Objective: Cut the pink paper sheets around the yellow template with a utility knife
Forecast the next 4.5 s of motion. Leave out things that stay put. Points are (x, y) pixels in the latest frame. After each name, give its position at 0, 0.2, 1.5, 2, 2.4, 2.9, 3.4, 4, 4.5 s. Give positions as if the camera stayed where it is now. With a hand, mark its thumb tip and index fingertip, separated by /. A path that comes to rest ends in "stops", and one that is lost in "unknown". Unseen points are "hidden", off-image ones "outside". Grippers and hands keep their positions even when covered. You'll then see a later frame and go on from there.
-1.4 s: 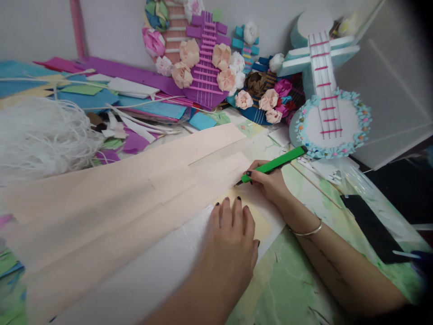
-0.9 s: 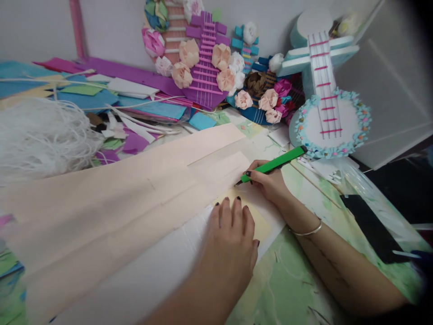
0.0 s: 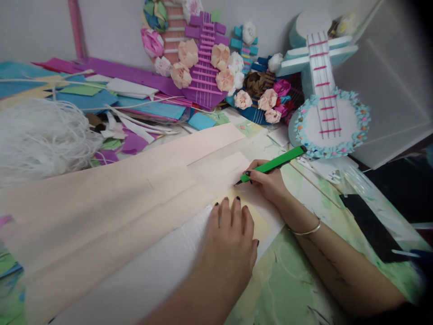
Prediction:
green utility knife: (272, 164) (273, 164) (273, 163) (273, 164) (274, 164) (269, 180) (290, 184) (305, 214) (315, 216)
yellow paper template: (258, 221) (258, 221) (258, 221) (257, 221) (258, 221) (259, 225) (272, 251) (261, 237) (278, 211)
pale pink paper sheets: (137, 211) (137, 211) (137, 211) (137, 211) (137, 211) (137, 211) (137, 211) (137, 211) (173, 197)
right hand: (246, 173)/(248, 176) (247, 172)/(249, 176) (248, 171)/(251, 175) (247, 172)/(251, 176) (248, 172)/(251, 176) (246, 172)/(240, 156) (261, 179)/(262, 169) (280, 210)/(276, 200) (285, 207)/(291, 193)

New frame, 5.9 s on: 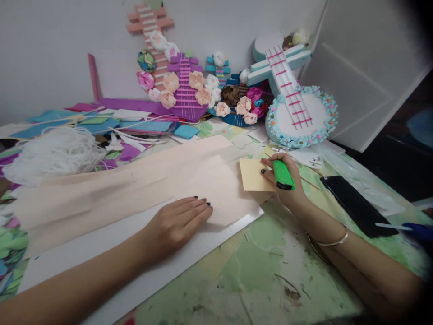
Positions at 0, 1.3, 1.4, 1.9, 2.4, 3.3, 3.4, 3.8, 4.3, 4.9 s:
green utility knife: (282, 175) (286, 173) (289, 170) (301, 173) (303, 172) (307, 174) (307, 174) (308, 173) (303, 169) (281, 177)
yellow paper template: (256, 175) (256, 176) (257, 174) (261, 173) (264, 169) (265, 168) (265, 168) (265, 167) (266, 165) (257, 175)
left hand: (198, 220)/(215, 213) (205, 219)/(212, 211) (205, 219)/(213, 212) (205, 218)/(216, 212) (227, 236)/(246, 224) (218, 200)/(219, 199) (218, 200)/(218, 199) (218, 204)/(217, 209) (219, 213)/(226, 211) (217, 219)/(224, 214)
right hand: (263, 172)/(272, 162) (261, 171)/(271, 162) (263, 169)/(274, 160) (269, 166)/(282, 154) (272, 163)/(284, 153) (273, 162)/(288, 152) (274, 162)/(288, 152) (275, 162)/(289, 152) (273, 160)/(287, 153) (264, 170)/(270, 161)

